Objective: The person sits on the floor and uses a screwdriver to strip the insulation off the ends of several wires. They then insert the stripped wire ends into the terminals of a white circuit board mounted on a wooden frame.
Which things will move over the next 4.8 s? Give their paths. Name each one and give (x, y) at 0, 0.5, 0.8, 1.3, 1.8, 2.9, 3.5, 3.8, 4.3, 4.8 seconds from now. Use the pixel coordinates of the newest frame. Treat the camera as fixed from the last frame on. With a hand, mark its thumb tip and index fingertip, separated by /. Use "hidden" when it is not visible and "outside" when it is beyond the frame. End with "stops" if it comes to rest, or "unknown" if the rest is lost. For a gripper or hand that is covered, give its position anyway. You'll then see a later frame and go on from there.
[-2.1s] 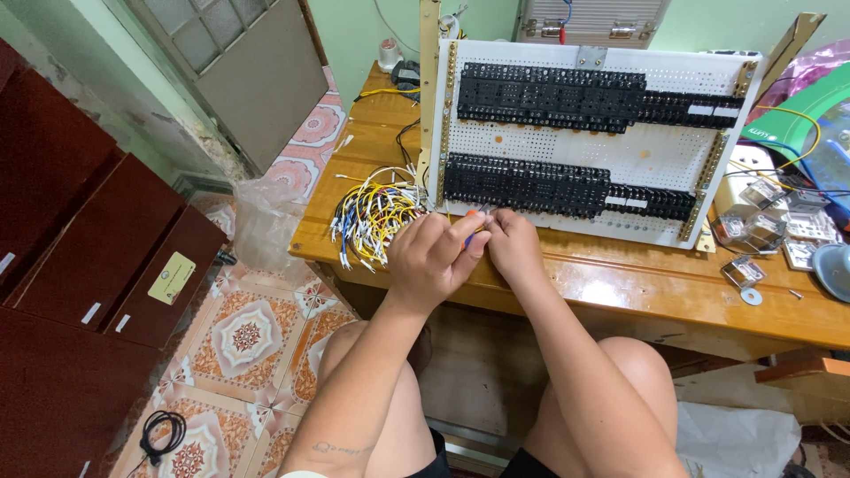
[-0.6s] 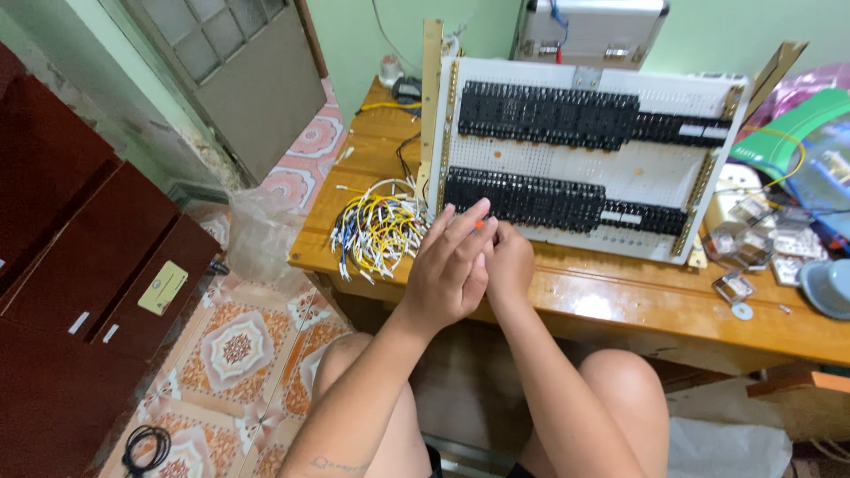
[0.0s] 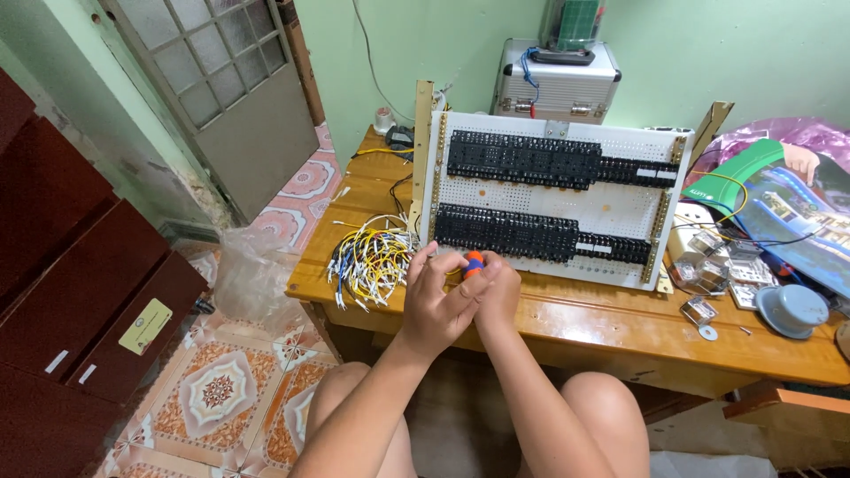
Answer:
orange and blue screwdriver: (473, 264) (474, 265) (474, 261) (470, 264) (471, 261) (472, 264) (478, 266) (473, 267) (480, 271) (408, 268)
left hand: (480, 284)/(496, 266) (481, 285)/(498, 267) (485, 281)/(494, 264) (479, 281)/(491, 265) (477, 280)/(492, 261) (476, 280)/(497, 262) (490, 293)/(501, 273) (477, 282)/(495, 264) (476, 287)/(501, 272) (422, 280)/(434, 273)

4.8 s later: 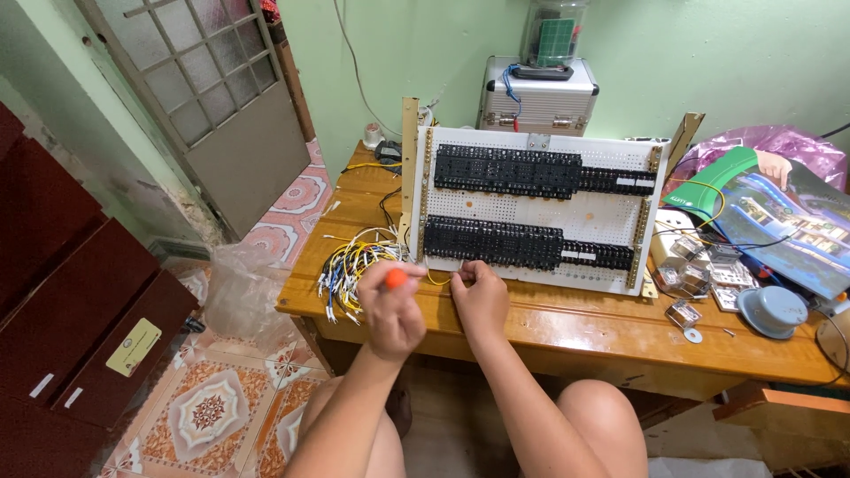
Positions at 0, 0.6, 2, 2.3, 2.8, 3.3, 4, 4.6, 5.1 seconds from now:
orange and blue screwdriver: (396, 279) (375, 265) (450, 307) (406, 285) (439, 270) (470, 282) (470, 281) (471, 276) (468, 271)
short yellow wire: hidden hidden (479, 275) (466, 295) (453, 276) hidden hidden hidden (447, 283)
left hand: (411, 290)/(421, 282) (388, 265)/(379, 253) (459, 275)/(460, 254) (376, 254)/(383, 235) (449, 270)/(443, 266) (477, 295)/(496, 278) (478, 281)/(478, 255) (474, 283)/(477, 256) (476, 290)/(487, 270)
right hand: (454, 279)/(462, 274) (450, 279)/(459, 272) (507, 248)/(498, 233) (475, 284)/(475, 283) (470, 277)/(474, 275) (471, 275)/(473, 272) stops

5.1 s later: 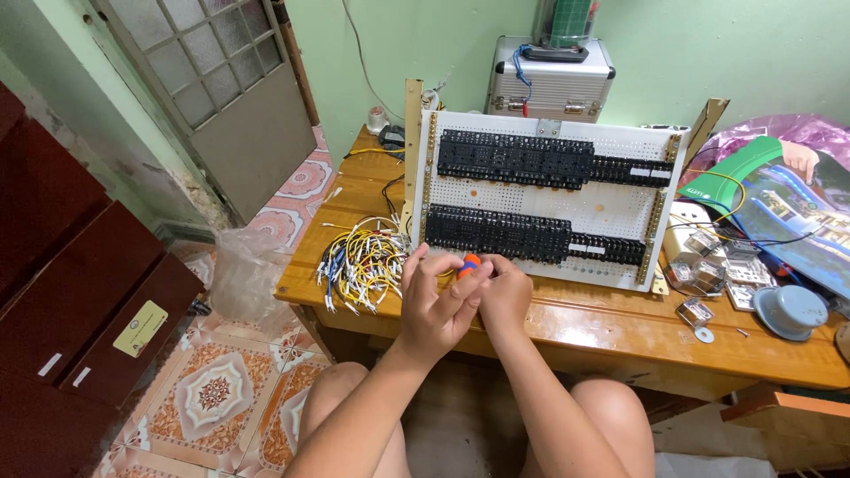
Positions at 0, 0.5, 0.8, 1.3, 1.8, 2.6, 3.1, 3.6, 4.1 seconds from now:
orange and blue screwdriver: (469, 266) (472, 271) (470, 266) (472, 269) (471, 273) (479, 278) (465, 271) (482, 277) (502, 283)
left hand: (477, 285)/(489, 264) (478, 285)/(498, 266) (483, 287)/(491, 268) (478, 285)/(496, 264) (479, 288)/(495, 267) (488, 300)/(511, 282) (469, 284)/(491, 274) (490, 291)/(507, 284) (509, 298)/(528, 293)
right hand: (475, 265)/(471, 263) (479, 264)/(473, 262) (475, 267)/(473, 262) (479, 264)/(471, 263) (481, 265)/(473, 263) (475, 270)/(474, 264) (482, 286)/(486, 289) (509, 303)/(509, 296) (515, 283)/(518, 274)

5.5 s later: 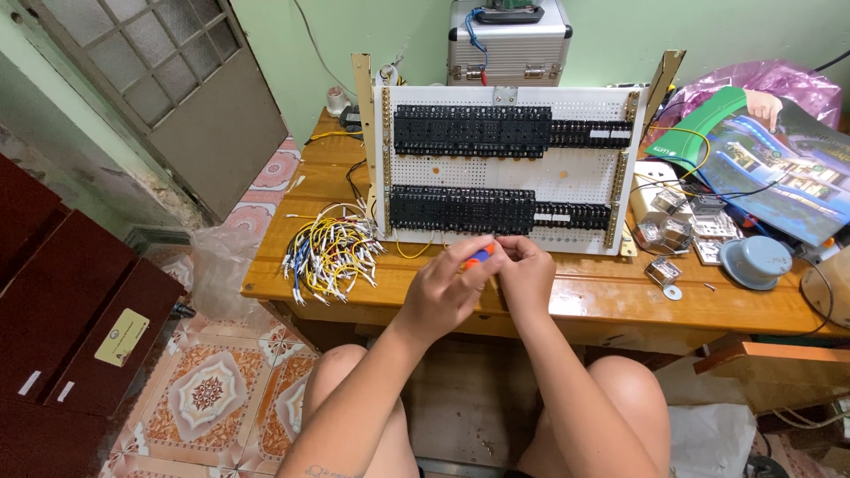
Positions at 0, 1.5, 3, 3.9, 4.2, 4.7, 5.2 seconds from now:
orange and blue screwdriver: (479, 256) (483, 262) (454, 265) (468, 258) (480, 255) (488, 264) (491, 263)
short yellow wire: hidden (449, 254) (472, 264) (452, 254) stops
left hand: (483, 269)/(507, 263) (500, 276)/(497, 266) (461, 269)/(453, 263) (477, 268)/(470, 259) (492, 268)/(485, 260) (508, 281)/(507, 271) (501, 274)/(517, 261)
right hand: (489, 246)/(492, 244) (494, 247)/(499, 242) (493, 246)/(508, 253) (500, 242)/(514, 245) (500, 245)/(511, 246) stops

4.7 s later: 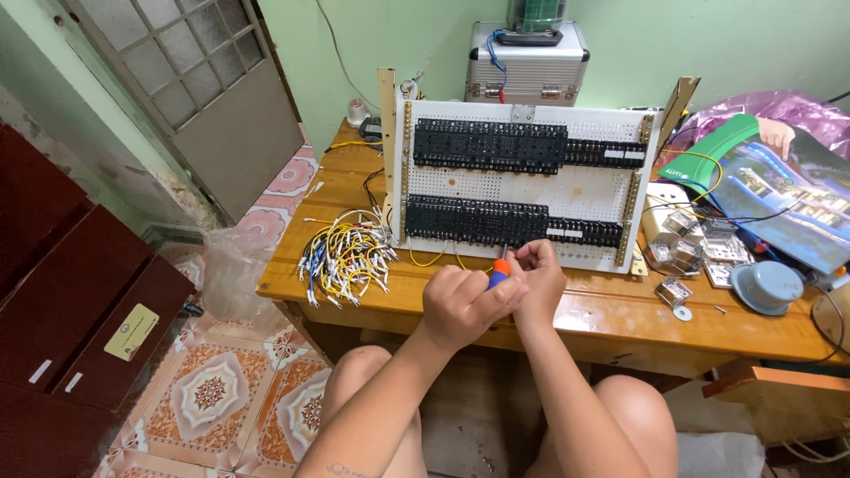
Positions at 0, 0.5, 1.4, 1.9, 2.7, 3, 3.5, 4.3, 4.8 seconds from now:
orange and blue screwdriver: (499, 272) (503, 271) (510, 270) (512, 280) (511, 282) (509, 276) (508, 271) (326, 204) (306, 264)
left hand: (519, 290)/(518, 280) (513, 283)/(529, 270) (518, 289)/(532, 282) (519, 294)/(542, 284) (515, 293)/(540, 293) (521, 292)/(534, 292) (519, 293)/(527, 290) (347, 204)/(340, 192) (350, 224)/(349, 226)
right hand: (510, 255)/(519, 257) (504, 268)/(516, 257) (493, 278)/(512, 260) (500, 264)/(506, 265) (499, 268)/(506, 260) (506, 268)/(509, 262) (495, 276)/(511, 260) (497, 262)/(508, 261) (495, 261)/(505, 262)

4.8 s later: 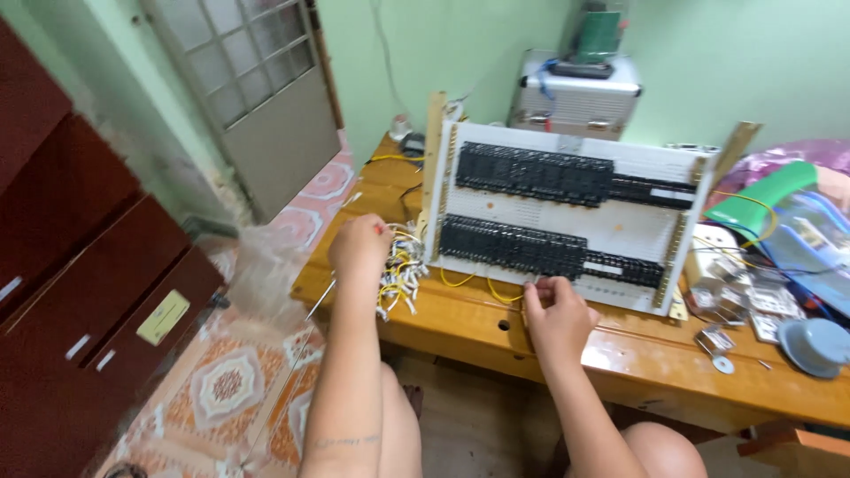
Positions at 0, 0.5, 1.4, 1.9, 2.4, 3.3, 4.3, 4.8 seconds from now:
orange and blue screwdriver: (343, 270) (440, 299) (479, 321) hidden hidden hidden (593, 316) (593, 319)
short yellow wire: (503, 297) (525, 294) stops
short yellow wire: (400, 232) (527, 267) (570, 302) (566, 317) (581, 301) (563, 325) hidden hidden
left hand: (388, 236)/(387, 237) (517, 280)/(517, 281) (560, 322)/(562, 316) (570, 310)/(576, 309) (590, 312)/(591, 312) (587, 310)/(587, 308) (610, 323)/(602, 282) (612, 322)/(611, 289)
right hand: (528, 288)/(538, 289) (561, 276)/(545, 285) (569, 297)/(573, 292) (567, 292)/(569, 289) (563, 291)/(564, 287) (562, 290)/(563, 289) (565, 291)/(562, 299) (577, 291)/(581, 288)

